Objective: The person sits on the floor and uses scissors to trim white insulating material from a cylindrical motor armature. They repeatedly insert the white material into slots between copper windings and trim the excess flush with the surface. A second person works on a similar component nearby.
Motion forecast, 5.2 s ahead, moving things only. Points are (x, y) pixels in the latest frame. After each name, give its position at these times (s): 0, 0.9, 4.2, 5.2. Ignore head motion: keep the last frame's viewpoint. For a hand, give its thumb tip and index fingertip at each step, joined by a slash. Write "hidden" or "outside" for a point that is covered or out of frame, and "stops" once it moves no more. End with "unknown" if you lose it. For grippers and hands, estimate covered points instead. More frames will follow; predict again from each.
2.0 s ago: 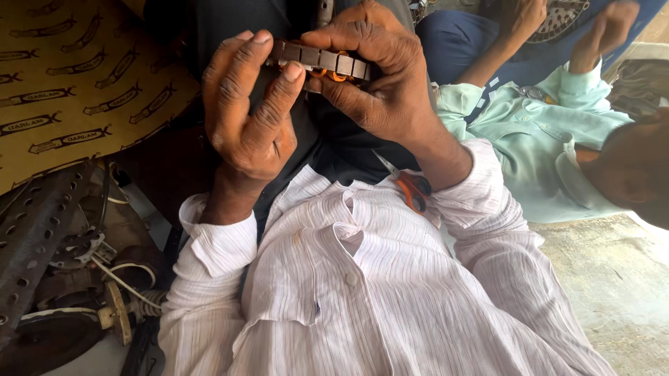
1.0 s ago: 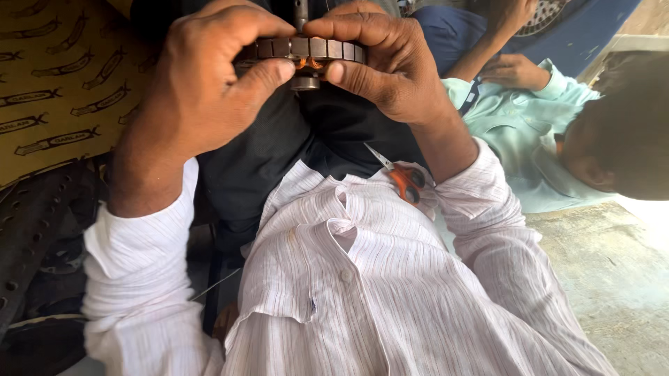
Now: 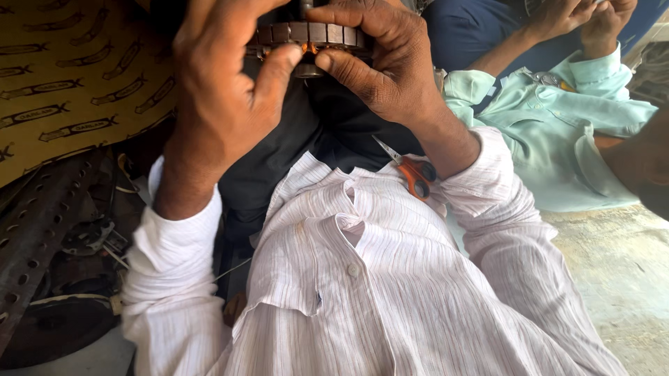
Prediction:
motor armature with copper windings and shaft: (308, 37) (322, 36) (298, 65) (298, 65)
orange-handled scissors: (408, 169) (408, 169) (437, 190) (329, 154)
small white insulation piece: hidden hidden outside (304, 110)
left hand: (285, 43)/(278, 9) (304, 56)/(308, 54) outside (302, 93)/(254, 29)
right hand: (320, 62)/(318, 13) (316, 73)/(308, 11) (440, 218)/(438, 168) (339, 182)/(325, 127)

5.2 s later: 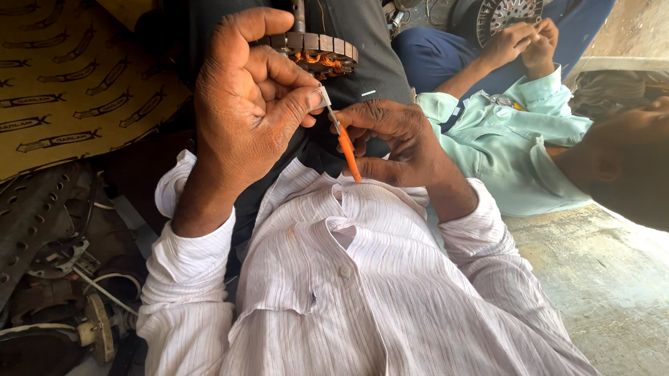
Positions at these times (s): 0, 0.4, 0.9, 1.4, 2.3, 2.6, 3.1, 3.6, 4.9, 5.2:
motor armature with copper windings and shaft: (306, 52) (306, 52) (306, 52) (306, 52) (306, 52) (306, 52) (306, 52) (306, 52) (319, 67) (323, 86)
orange-handled scissors: (343, 138) (345, 136) (348, 140) (372, 166) (406, 204) stops
small white insulation piece: (321, 97) (324, 95) (325, 104) (320, 90) (341, 138) (340, 138) (327, 123) (308, 109) (286, 32) hidden
left hand: (317, 83)/(283, 20) (323, 81)/(289, 14) (324, 87)/(293, 30) (311, 102)/(310, 82) (336, 138)/(329, 119) (334, 140)/(326, 125) (325, 130)/(313, 110) (295, 105)/(292, 94) (295, 81)/(288, 38) (314, 100)/(310, 62)
right hand: (345, 172)/(335, 118) (349, 167)/(339, 115) (353, 168)/(342, 122) (403, 203)/(385, 189) (346, 150)/(344, 134) (350, 146)/(350, 137) (333, 135)/(336, 121) (332, 143)/(325, 110) (330, 91)/(321, 51) (332, 105)/(322, 70)

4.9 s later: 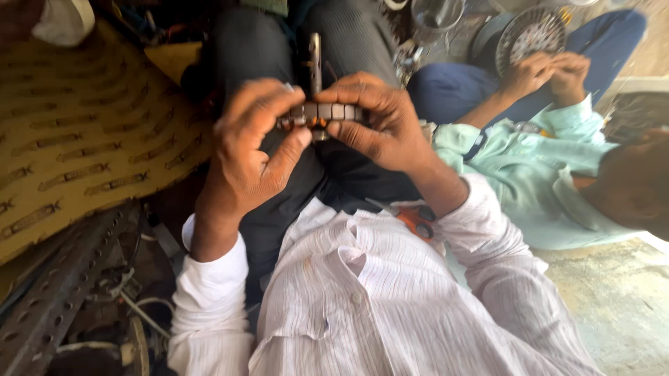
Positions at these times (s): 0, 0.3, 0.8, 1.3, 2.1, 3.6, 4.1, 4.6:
motor armature with copper windings and shaft: (319, 114) (324, 127) (325, 124) (318, 94) (318, 94) (318, 94) (318, 94) (351, 96)
orange-handled scissors: (414, 221) (414, 221) (414, 221) (411, 205) (406, 180) (337, 156) (254, 116) (324, 82)
left hand: (299, 126)/(290, 94) (317, 140)/(312, 109) (320, 140)/(312, 107) (388, 191)/(390, 184) (379, 179)/(382, 174) (345, 170)/(339, 153) (307, 127)/(287, 114) (336, 109)/(325, 93)
right hand: (332, 131)/(322, 98) (335, 142)/(324, 113) (331, 141)/(324, 114) (394, 134)/(366, 148) (472, 118)/(454, 113) (349, 153)/(356, 149) (360, 122)/(377, 87) (347, 111)/(341, 98)

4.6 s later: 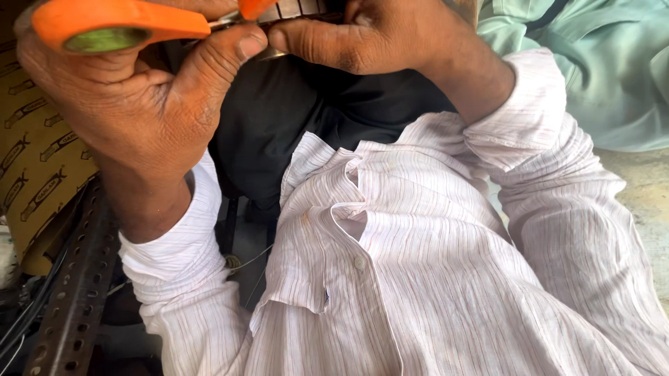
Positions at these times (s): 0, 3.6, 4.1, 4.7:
motor armature with copper windings and shaft: (293, 13) hidden hidden (194, 46)
orange-handled scissors: (199, 19) hidden (132, 90) (352, 144)

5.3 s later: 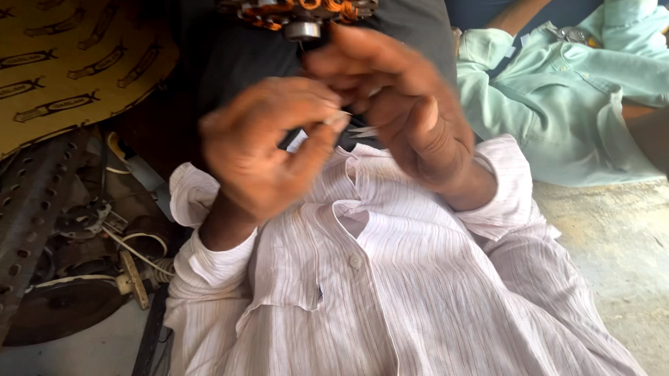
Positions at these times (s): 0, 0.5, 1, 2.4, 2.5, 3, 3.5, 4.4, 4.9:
motor armature with copper windings and shaft: (300, 9) (305, 5) (304, 10) (310, 26) (308, 26) (312, 15) (325, 26) (340, 55) (339, 55)
small white insulation piece: (337, 118) (281, 29) (297, 37) (302, 42) (301, 42) (303, 42) (305, 41) hidden hidden
left hand: (338, 112)/(330, 109) (278, 25)/(277, 29) (294, 38)/(294, 38) (293, 45)/(300, 41) (292, 44)/(300, 39) (297, 41)/(307, 26) (286, 40)/(267, 6) (302, 68)/(298, 50) (313, 77)/(325, 52)
right hand: (431, 118)/(361, 35) (338, 36)/(343, 1) (327, 42)/(324, 25) (317, 56)/(315, 15) (316, 55)/(314, 18) (318, 48)/(319, 22) (315, 59)/(312, 3) (330, 69)/(326, 30) (330, 71)/(327, 31)

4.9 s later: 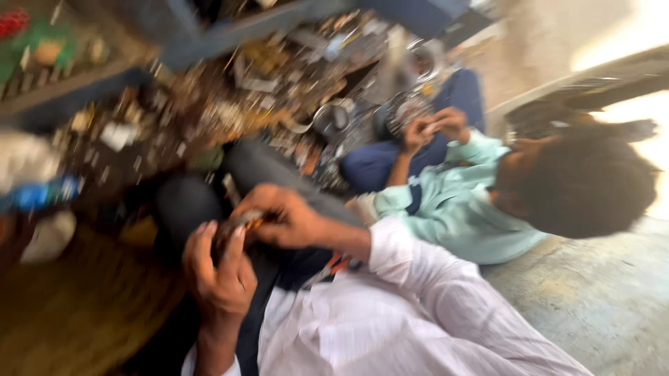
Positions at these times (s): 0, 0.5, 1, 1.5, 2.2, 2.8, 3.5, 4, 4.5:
motor armature with copper windings and shaft: (240, 225) (222, 219) (215, 220) (216, 215) (216, 215) (216, 215) (236, 205) (254, 197) (250, 198)
orange-handled scissors: (332, 267) (332, 267) (332, 267) (332, 267) (293, 236) (272, 254) (163, 234) (219, 221) (242, 234)
left hand: (241, 241)/(238, 226) (225, 227)/(204, 214) (224, 226)/(204, 217) (222, 256)/(215, 256) (292, 251)/(289, 240) (283, 259)/(272, 251) (212, 232)/(195, 225) (241, 207)/(224, 208) (244, 221)/(235, 217)
right hand: (251, 233)/(237, 217) (243, 229)/(229, 207) (232, 224)/(216, 207) (263, 219)/(249, 179) (300, 242)/(289, 222) (270, 243)/(266, 227) (249, 212)/(236, 195) (252, 210)/(237, 192) (250, 213)/(239, 197)

